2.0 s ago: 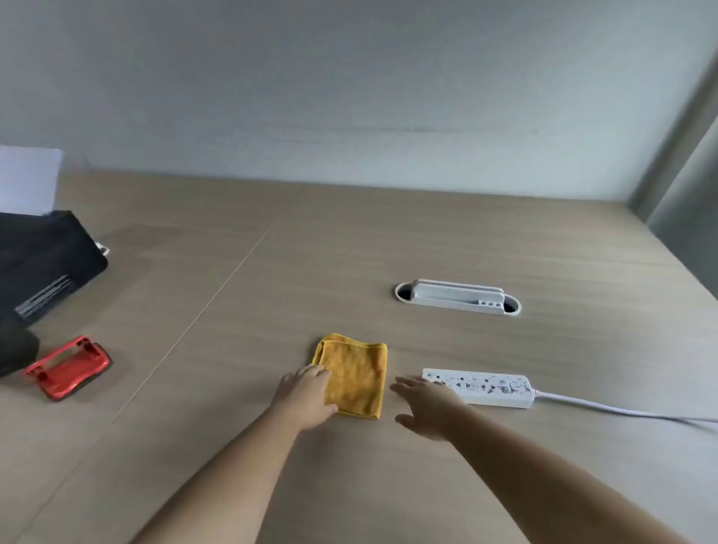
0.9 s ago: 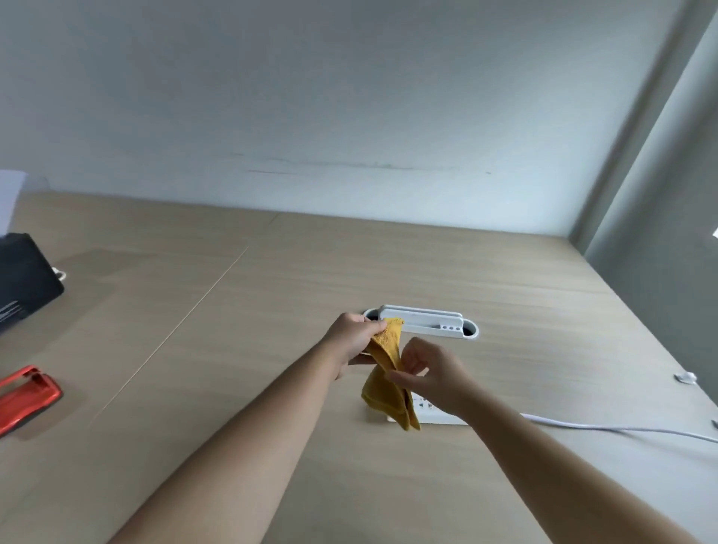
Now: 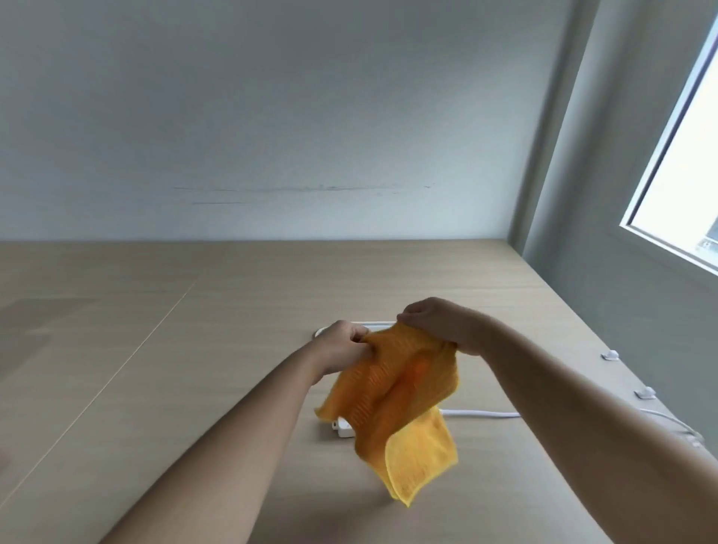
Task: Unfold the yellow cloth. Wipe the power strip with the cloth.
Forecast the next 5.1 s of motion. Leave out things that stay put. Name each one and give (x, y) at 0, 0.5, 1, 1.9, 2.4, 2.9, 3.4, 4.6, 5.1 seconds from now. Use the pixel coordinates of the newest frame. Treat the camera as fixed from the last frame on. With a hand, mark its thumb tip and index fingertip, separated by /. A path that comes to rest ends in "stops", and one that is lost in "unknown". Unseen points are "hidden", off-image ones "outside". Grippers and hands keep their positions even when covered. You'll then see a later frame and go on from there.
yellow cloth: (395, 404) (391, 369) (413, 358) (432, 397) (367, 423) (360, 406) (348, 416) (385, 418) (369, 388)
white power strip with cord: (346, 427) (346, 427) (346, 427) (346, 427) (346, 427) (377, 399) (385, 398) (374, 399) (377, 399)
left hand: (379, 353)/(378, 360) (432, 296)/(435, 301) (379, 273)/(375, 259) (382, 407)/(380, 399) (344, 448)/(335, 413) (353, 439)/(344, 409) (356, 438)/(345, 410) (353, 437)/(348, 408) (357, 437)/(351, 405)
right hand: (394, 315)/(397, 331) (428, 353)/(421, 350) (431, 349)/(429, 353) (433, 389)/(418, 354) (367, 436)/(363, 404) (375, 419)/(348, 399) (357, 432)/(345, 420) (385, 408)/(374, 405) (377, 399)/(364, 383)

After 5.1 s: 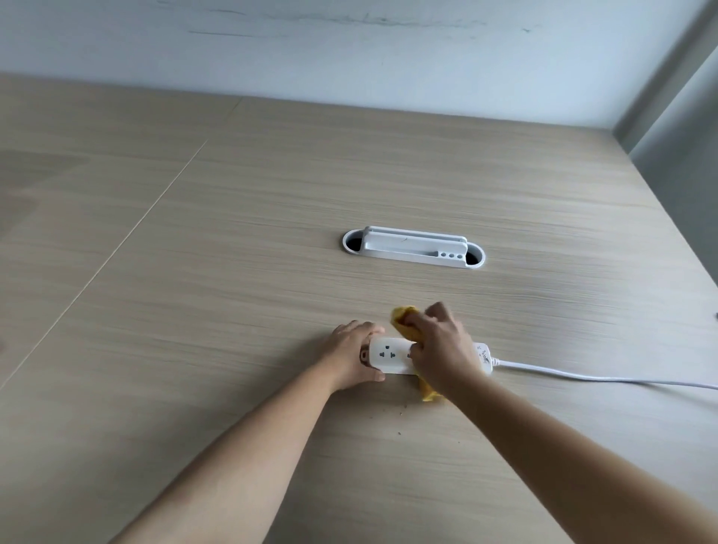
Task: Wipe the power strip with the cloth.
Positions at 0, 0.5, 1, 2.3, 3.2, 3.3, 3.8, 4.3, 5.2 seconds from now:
yellow cloth: (408, 325) (401, 333) (396, 354) (443, 382) (413, 357) (455, 354) (466, 372) (478, 339) (514, 356)
white power strip with cord: (424, 357) (427, 356) (427, 356) (426, 357) (432, 352) (429, 355) (432, 356) (447, 358) (443, 358)
left hand: (385, 377)/(381, 336) (394, 372)/(386, 333) (386, 378)/(381, 343) (384, 378)/(379, 336) (384, 375)/(380, 333) (382, 375)/(381, 333) (390, 373)/(392, 340) (415, 371)/(418, 336) (425, 373)/(431, 337)
right hand: (417, 341)/(402, 318) (413, 348)/(391, 326) (413, 367)/(380, 363) (449, 358)/(447, 341) (420, 373)/(392, 356) (462, 363)/(447, 349) (488, 398)/(466, 389) (487, 365)/(478, 348) (530, 375)/(523, 365)

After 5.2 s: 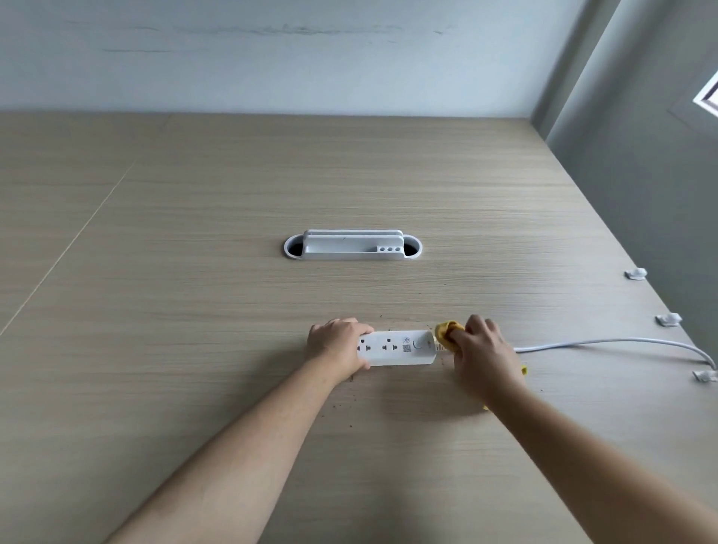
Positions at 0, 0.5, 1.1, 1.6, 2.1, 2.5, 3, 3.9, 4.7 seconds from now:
yellow cloth: (450, 335) (432, 330) (432, 349) (422, 349) (412, 365) (453, 362) (390, 346) (395, 352) (496, 353)
white power strip with cord: (388, 348) (391, 348) (390, 349) (388, 348) (387, 347) (385, 347) (386, 345) (384, 345) (403, 345)
left hand: (370, 364)/(374, 329) (367, 364)/(374, 331) (367, 364)/(370, 337) (365, 364)/(369, 337) (367, 362)/(373, 332) (369, 365)/(372, 324) (339, 368)/(335, 314) (325, 362)/(330, 322) (391, 365)/(390, 314)
right hand: (464, 351)/(459, 342) (444, 345)/(431, 334) (449, 389)/(436, 369) (447, 381)/(430, 367) (439, 398)/(418, 380) (465, 400)/(458, 385) (358, 364)/(329, 335) (409, 376)/(396, 365) (497, 330)/(495, 313)

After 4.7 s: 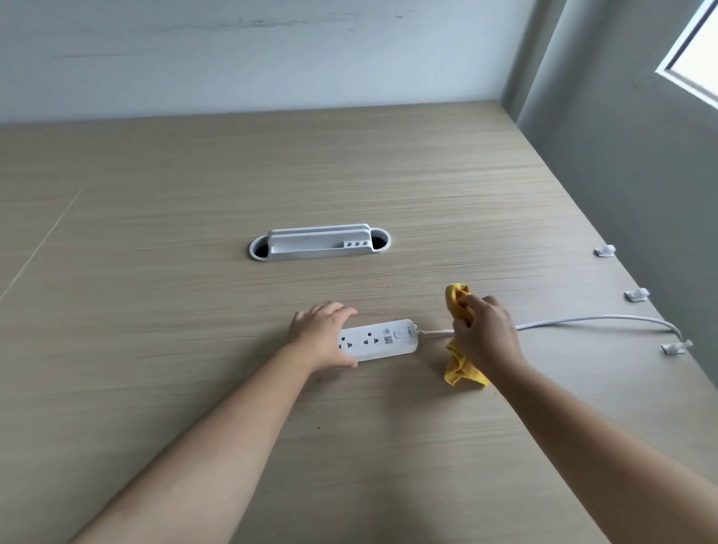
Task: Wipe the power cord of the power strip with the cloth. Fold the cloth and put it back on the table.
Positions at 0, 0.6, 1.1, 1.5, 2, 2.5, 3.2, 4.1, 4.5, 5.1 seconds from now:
yellow cloth: (462, 342) (459, 373) (483, 368) (536, 369) (478, 377) (479, 370) (618, 359) (512, 379) (457, 381) (439, 440)
white power strip with cord: (368, 341) (352, 340) (354, 339) (351, 338) (352, 338) (355, 338) (375, 342) (371, 342) (370, 342) (362, 346)
left hand: (357, 363)/(356, 310) (411, 353)/(405, 327) (411, 355)/(403, 330) (410, 356)/(403, 329) (408, 356)/(402, 326) (405, 359)/(400, 330) (447, 330)/(453, 331) (459, 344)/(456, 319) (347, 357)/(344, 319) (384, 407)/(368, 381)
right hand: (461, 319)/(459, 302) (454, 337)/(449, 337) (474, 335)/(468, 336) (535, 333)/(525, 336) (478, 339)/(474, 343) (477, 342)/(473, 342) (627, 333)/(612, 334) (515, 345)/(505, 345) (462, 340)/(451, 341) (429, 390)/(431, 384)

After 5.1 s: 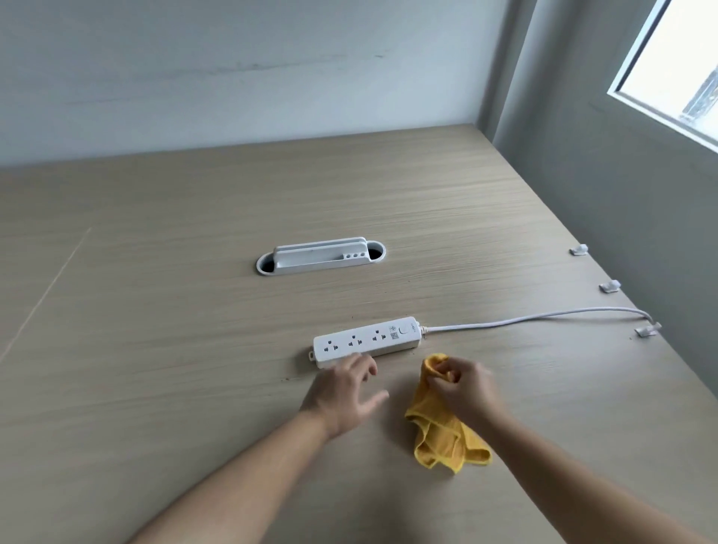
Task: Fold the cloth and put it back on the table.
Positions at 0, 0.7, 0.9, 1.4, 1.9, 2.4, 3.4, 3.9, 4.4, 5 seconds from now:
yellow cloth: (442, 422) (412, 433) (415, 443) (411, 436) (418, 410) (371, 395) (199, 457) (211, 454) (209, 445) (151, 467)
left hand: (390, 393)/(374, 373) (395, 402)/(395, 405) (401, 383)/(402, 382) (410, 350)/(413, 349) (379, 342)/(384, 359) (246, 366)/(246, 369) (99, 468)/(96, 481) (112, 434)/(93, 443) (309, 400)/(289, 410) (170, 428)/(183, 413)
right hand: (430, 377)/(431, 372) (422, 439)/(425, 427) (394, 431)/(411, 414) (423, 395)/(435, 404) (419, 354)/(425, 343) (440, 284)/(458, 318) (282, 392)/(289, 404) (288, 380)/(294, 390) (299, 456)/(314, 466) (148, 508)/(154, 510)

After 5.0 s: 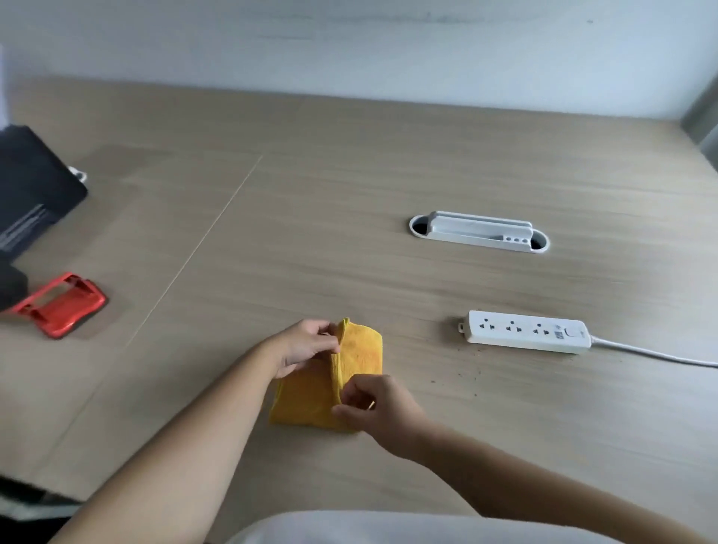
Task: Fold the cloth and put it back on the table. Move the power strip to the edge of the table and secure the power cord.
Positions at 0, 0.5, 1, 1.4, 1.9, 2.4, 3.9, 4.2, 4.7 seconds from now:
yellow cloth: (331, 376) (324, 380) (362, 313) (368, 306) (368, 306) (368, 306) hidden hidden hidden
white power strip with cord: (527, 332) (527, 332) (527, 332) (527, 332) (527, 332) (612, 325) outside outside outside
left hand: (340, 348)/(350, 339) (301, 358)/(271, 349) (339, 292)/(328, 295) (357, 330)/(351, 291) (469, 338)/(473, 292) (539, 339)/(538, 305) outside outside outside
right hand: (333, 409)/(345, 413) (358, 357)/(371, 362) (391, 305)/(398, 307) (387, 337)/(392, 305) (573, 355)/(555, 305) (625, 344)/(618, 303) outside outside outside

